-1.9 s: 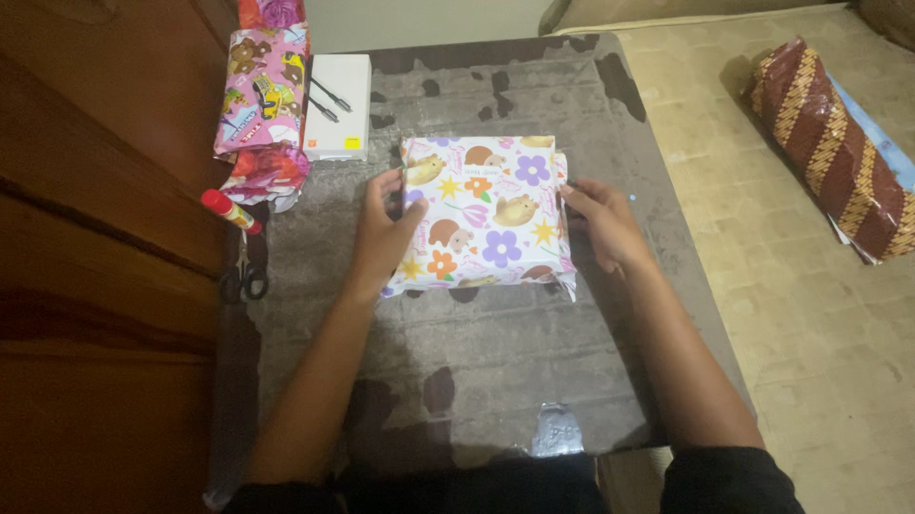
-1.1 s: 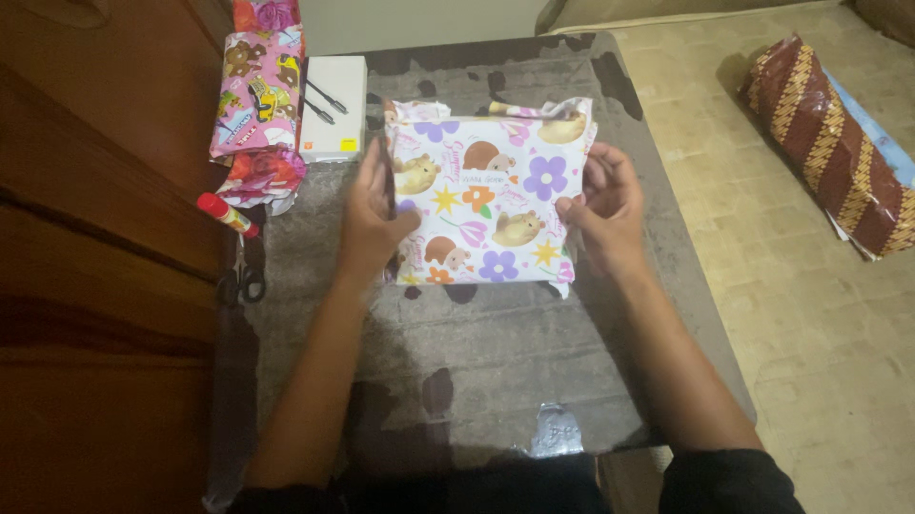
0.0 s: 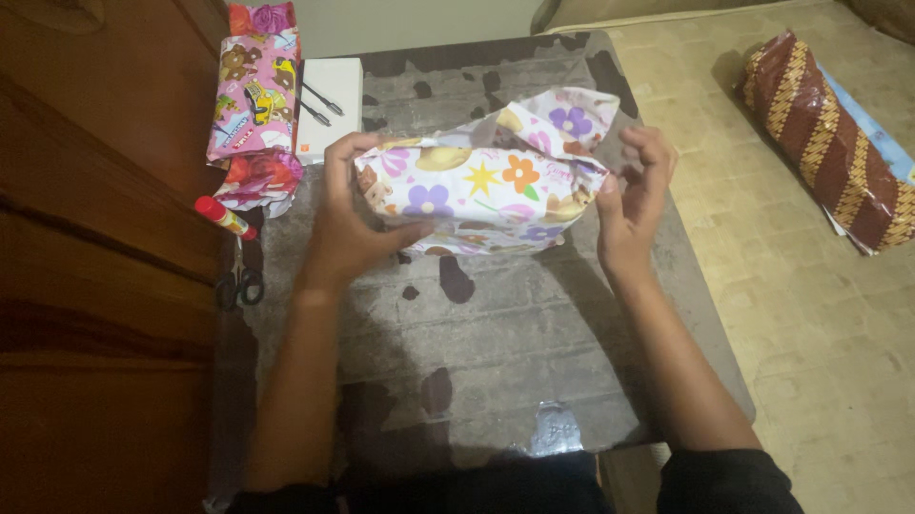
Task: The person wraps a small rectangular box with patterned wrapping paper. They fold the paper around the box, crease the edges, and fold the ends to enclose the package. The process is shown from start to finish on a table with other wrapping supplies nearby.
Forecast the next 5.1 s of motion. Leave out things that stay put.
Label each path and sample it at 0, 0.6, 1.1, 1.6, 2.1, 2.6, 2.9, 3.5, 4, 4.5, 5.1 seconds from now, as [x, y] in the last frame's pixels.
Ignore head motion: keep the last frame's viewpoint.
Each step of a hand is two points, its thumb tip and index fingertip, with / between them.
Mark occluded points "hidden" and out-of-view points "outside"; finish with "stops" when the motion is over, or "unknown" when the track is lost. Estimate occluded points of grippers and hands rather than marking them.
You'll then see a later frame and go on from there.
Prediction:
box wrapped in white floral and animal patterned paper: [480, 186] [473, 189] [475, 184] [459, 184] [455, 176] [456, 177] [459, 178] stops
left hand: [432, 227]/[374, 136] [430, 241]/[417, 199] [404, 244]/[422, 229] [406, 246]/[416, 236] [431, 254]/[429, 242] [430, 243]/[435, 236] [441, 252]/[435, 233] [442, 252]/[431, 232] [439, 247]/[395, 234] [425, 256]/[404, 236] [426, 259]/[420, 240]
right hand: [604, 180]/[626, 134] [542, 247]/[546, 196] [562, 259]/[554, 229] [567, 216]/[568, 184] [517, 246]/[541, 174] [505, 251]/[491, 221] [495, 253]/[491, 236] [490, 248]/[498, 241] [487, 247]/[496, 237] [463, 263]/[446, 226] [464, 266]/[442, 232]

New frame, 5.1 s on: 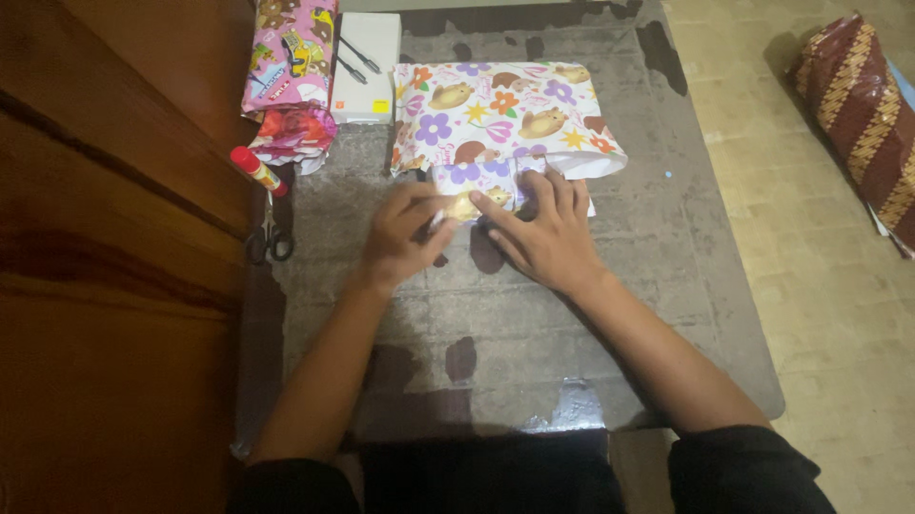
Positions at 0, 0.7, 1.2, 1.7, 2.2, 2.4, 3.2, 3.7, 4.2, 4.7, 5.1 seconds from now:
left hand: [455, 224]/[451, 203] [442, 221]/[418, 229] [446, 223]/[426, 235] [456, 225]/[437, 233] [454, 220]/[421, 214] [458, 218]/[438, 199] [451, 198]/[444, 182] [452, 191]/[441, 178] [457, 204]/[443, 177] [455, 189]/[455, 183] [479, 194]/[522, 198]
right hand: [493, 233]/[475, 195] [496, 229]/[473, 198] [497, 237]/[469, 199] [491, 237]/[463, 203] [491, 236]/[463, 202] [494, 235]/[461, 205] [490, 237]/[462, 204] [487, 235]/[457, 205] [495, 238]/[459, 201] [489, 231]/[462, 196] [572, 232]/[562, 213]

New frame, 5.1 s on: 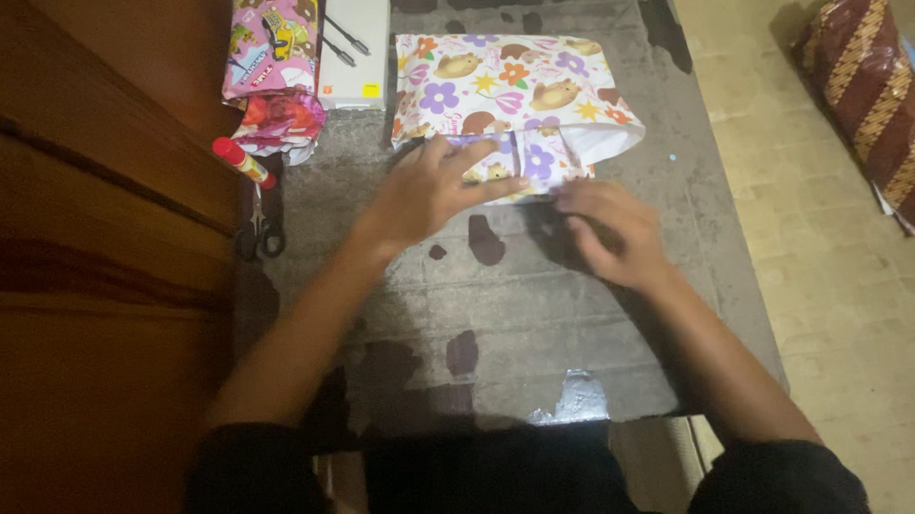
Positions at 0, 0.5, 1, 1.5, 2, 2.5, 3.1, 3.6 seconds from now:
box wrapped in white floral and animal patterned paper: [508, 117] [506, 113] [494, 112] [489, 109] [492, 104] stops
left hand: [477, 182]/[522, 185] [471, 177]/[520, 172] [455, 172]/[518, 171] [469, 185]/[515, 168] [472, 183]/[518, 168] [471, 182]/[515, 169] [466, 174]/[536, 162] [513, 186]/[551, 137]
right hand: [574, 220]/[564, 201] [574, 193]/[584, 171] [574, 173]/[584, 171] [559, 170]/[580, 173] [561, 166]/[574, 162] [557, 170]/[572, 121] [547, 162]/[564, 131] [545, 157]/[589, 123]

